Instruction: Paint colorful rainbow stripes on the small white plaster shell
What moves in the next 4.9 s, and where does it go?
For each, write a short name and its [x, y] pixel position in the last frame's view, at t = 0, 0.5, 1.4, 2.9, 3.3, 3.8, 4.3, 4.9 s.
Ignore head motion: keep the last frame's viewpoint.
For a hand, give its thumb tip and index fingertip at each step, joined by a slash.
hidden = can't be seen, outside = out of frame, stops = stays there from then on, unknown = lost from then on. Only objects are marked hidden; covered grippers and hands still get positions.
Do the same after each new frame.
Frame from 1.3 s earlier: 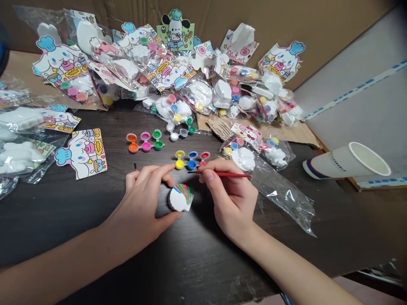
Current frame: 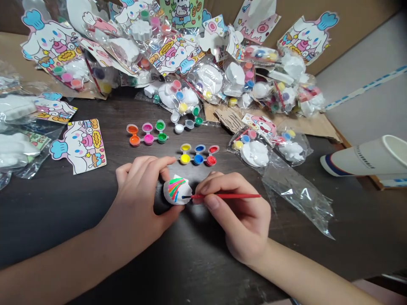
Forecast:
thin red paintbrush: [221, 196] [212, 198] [212, 199] [210, 195] [211, 194] [210, 191] [211, 190] [211, 187]
right hand: [204, 195]/[204, 203] [195, 196]/[194, 206] [195, 198]/[195, 207] [194, 193]/[192, 203] [195, 192]/[194, 203] [194, 189]/[193, 199] [195, 187]/[194, 198] [196, 186]/[195, 195]

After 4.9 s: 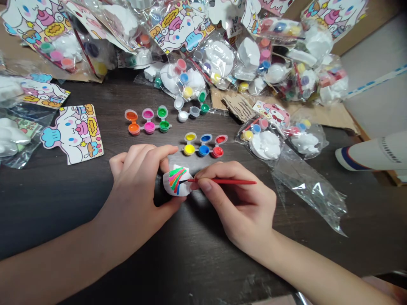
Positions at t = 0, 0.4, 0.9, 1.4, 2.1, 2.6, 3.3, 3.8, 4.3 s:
thin red paintbrush: [218, 180] [219, 179] [221, 178] [220, 176] [226, 172] [235, 170] [218, 170] [220, 170] [227, 168]
left hand: [179, 187]/[181, 156] [178, 186]/[181, 156] [179, 185]/[181, 156] [174, 186]/[179, 156] [169, 183]/[179, 156] [172, 188]/[177, 156] stops
right hand: [201, 178]/[200, 189] [201, 176]/[200, 187] [202, 176]/[201, 184] [203, 174]/[203, 182] [206, 170]/[207, 179] [217, 167]/[216, 171] [200, 169]/[198, 178] [203, 169]/[203, 179] [209, 164]/[211, 172]

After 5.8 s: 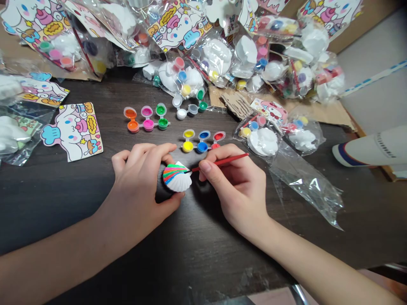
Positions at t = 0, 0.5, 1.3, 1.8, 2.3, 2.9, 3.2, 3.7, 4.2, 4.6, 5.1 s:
thin red paintbrush: [216, 164] [220, 163] [215, 166] [210, 168] [211, 168] [206, 172] [203, 173] [208, 171] [232, 162] [239, 135] [226, 137]
left hand: [172, 184]/[178, 151] [172, 185]/[178, 153] [173, 185]/[178, 153] [174, 184]/[179, 153] [174, 184]/[179, 152] [170, 185]/[179, 153] [173, 187]/[180, 153] [171, 186]/[180, 154] [169, 183]/[177, 154] [167, 187]/[182, 159] [171, 186]/[179, 157]
right hand: [199, 162]/[204, 169] [201, 162]/[207, 169] [196, 165]/[202, 173] [193, 168]/[198, 174] [193, 167]/[196, 175] [187, 173]/[191, 178] [186, 174]/[188, 181] [192, 170]/[193, 179] [212, 160]/[214, 166] [225, 133]/[225, 138] [210, 137]/[211, 143]

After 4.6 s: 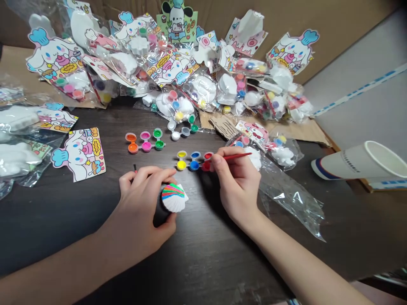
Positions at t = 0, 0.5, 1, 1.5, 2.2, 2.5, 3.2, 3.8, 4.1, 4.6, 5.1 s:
thin red paintbrush: [224, 158] [214, 159] [221, 159] [214, 187] [206, 183] [207, 183] [206, 183] [208, 184] stops
left hand: [164, 204]/[177, 179] [168, 203]/[175, 177] [168, 202]/[175, 176] [161, 208]/[179, 173] [166, 210]/[184, 168] [166, 212]/[184, 168] [170, 214]/[190, 169] [169, 213]/[188, 168] [169, 214]/[187, 168] [170, 216]/[189, 170] [171, 216]/[188, 169]
right hand: [213, 156]/[212, 161] [201, 159]/[202, 164] [208, 156]/[210, 163] [195, 186]/[200, 195] [191, 182]/[198, 195] [190, 184]/[197, 194] [190, 184]/[197, 196] [191, 184]/[196, 195] [191, 184]/[197, 197] stops

